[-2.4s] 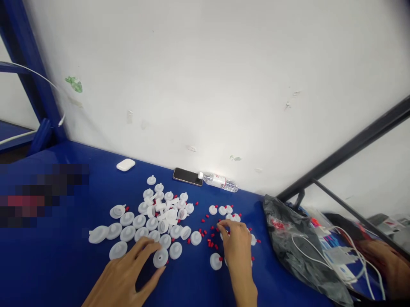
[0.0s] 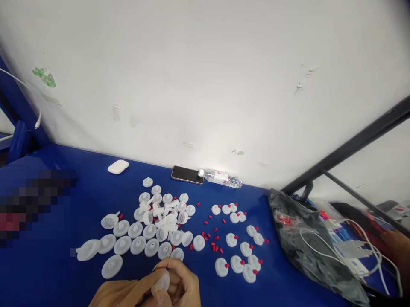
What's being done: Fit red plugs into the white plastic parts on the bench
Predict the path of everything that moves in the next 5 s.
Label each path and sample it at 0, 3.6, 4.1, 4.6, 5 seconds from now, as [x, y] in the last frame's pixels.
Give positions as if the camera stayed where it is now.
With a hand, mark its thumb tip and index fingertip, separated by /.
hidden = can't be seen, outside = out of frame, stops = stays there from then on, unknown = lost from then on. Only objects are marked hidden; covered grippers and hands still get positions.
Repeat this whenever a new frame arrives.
white plastic cap with spout: hidden [267, 251] [261, 241] [238, 245] [236, 251]
white plastic cap with spout: [177, 254] [177, 254] [179, 256] [180, 260] [178, 268]

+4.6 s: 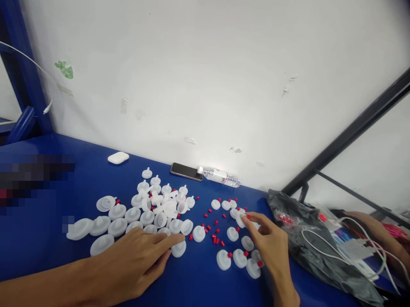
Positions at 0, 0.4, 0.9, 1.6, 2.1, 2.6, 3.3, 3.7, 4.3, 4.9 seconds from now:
white plastic cap with spout: [179, 248] [177, 255] [173, 256] [174, 255] [174, 251] [173, 250] [173, 249] [175, 252] [178, 249] [178, 253]
small red plug: hidden hidden hidden hidden [188, 240] [184, 244] [183, 247] hidden hidden hidden
left hand: [162, 248]/[186, 240] [166, 250]/[182, 250] [171, 256]/[180, 246] [165, 260]/[179, 248] [162, 256]/[180, 238] [162, 256]/[181, 235] [163, 255]/[181, 240] [167, 257]/[182, 241] [174, 261]/[189, 237] [172, 259]/[191, 237]
right hand: [243, 216]/[245, 217] [242, 216]/[242, 219] [232, 243]/[224, 242] [231, 231]/[228, 237] [191, 243]/[182, 240] [189, 248]/[175, 244] [182, 251]/[174, 252] [178, 249]/[175, 243] [167, 255]/[166, 217] [156, 265]/[163, 220]

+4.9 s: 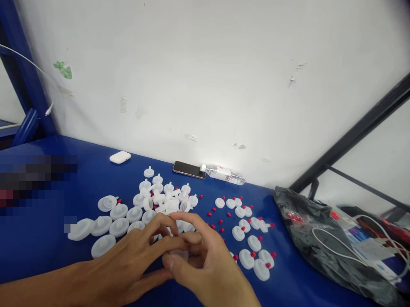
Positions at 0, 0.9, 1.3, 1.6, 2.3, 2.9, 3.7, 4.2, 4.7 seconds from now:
white plastic cap with spout: [179, 255] [220, 244] [274, 243] [288, 247] [271, 249] stops
white plastic cap with spout: [202, 231] [202, 231] [202, 231] [202, 231] [202, 231] [202, 231] [204, 235] [179, 252] [179, 252]
left hand: [173, 261]/[193, 238] [165, 251]/[188, 232] [160, 244]/[177, 254] [159, 241]/[180, 248] [160, 241]/[178, 246] [159, 241]/[178, 249] [158, 240]/[179, 249] [168, 252]/[189, 236] [167, 253]/[187, 243]
right hand: [155, 268]/[163, 220] [211, 221]/[210, 240] [268, 226]/[271, 235] [286, 236]/[285, 243] [279, 230]/[276, 237] [207, 232]/[198, 229] [212, 233]/[205, 233] [181, 256]/[181, 255] [212, 238]/[200, 229]

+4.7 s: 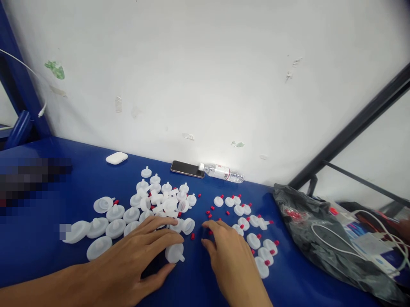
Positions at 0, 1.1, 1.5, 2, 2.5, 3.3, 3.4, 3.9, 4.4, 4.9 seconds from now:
small red plug: hidden hidden hidden hidden hidden [204, 217] [204, 220] [185, 238] [185, 247] [180, 253]
right hand: [211, 237]/[199, 228] [208, 230]/[201, 214] [209, 223]/[206, 215] [215, 225]/[207, 227] [214, 223]/[206, 226] [208, 219]/[199, 220] [202, 221]/[196, 226] [186, 241]/[180, 246] [183, 249]/[178, 252] [179, 256]/[176, 258]

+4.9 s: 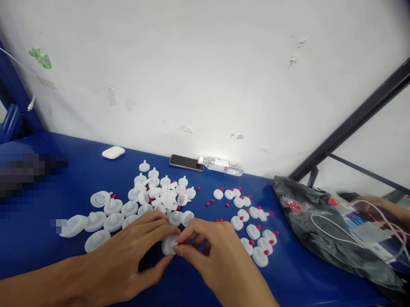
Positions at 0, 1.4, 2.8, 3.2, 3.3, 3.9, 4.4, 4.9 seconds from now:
white plastic cap with spout: [169, 245] [167, 248] [171, 252] [167, 246] [166, 247] [166, 249] [194, 226] [233, 222]
small red plug: [178, 245] hidden [167, 260] [162, 257] [158, 258] [157, 260] [183, 223] hidden
left hand: [164, 250]/[184, 236] [164, 252]/[180, 250] [171, 251]/[175, 246] [164, 252]/[175, 233] [162, 249]/[174, 235] [160, 256]/[171, 242] [163, 243]/[184, 219] [166, 243]/[177, 252]
right hand: [178, 248]/[174, 250] [168, 258]/[160, 270] [159, 275]/[158, 269] [154, 272]/[164, 207] [151, 277]/[161, 206] [145, 286]/[161, 228] [179, 231]/[184, 222] [230, 211]/[228, 218]

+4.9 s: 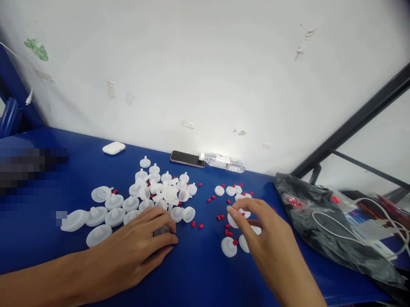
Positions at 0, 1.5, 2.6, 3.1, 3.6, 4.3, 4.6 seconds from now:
white plastic cap with spout: [234, 218] [248, 231] stops
white plastic cap with spout: [162, 230] [162, 230] [162, 230] [162, 230] [162, 230] [163, 235] [159, 249]
left hand: [168, 238]/[178, 247] [164, 235]/[180, 244] [164, 235]/[180, 246] [164, 235]/[181, 242] [163, 233]/[183, 239] [173, 249]/[181, 251] [170, 261]/[170, 261]
right hand: [232, 208]/[230, 214] [260, 228]/[250, 225] [243, 225]/[235, 219] [241, 231]/[235, 225] [244, 235]/[234, 228] [236, 219]/[227, 216] [240, 225]/[234, 227]

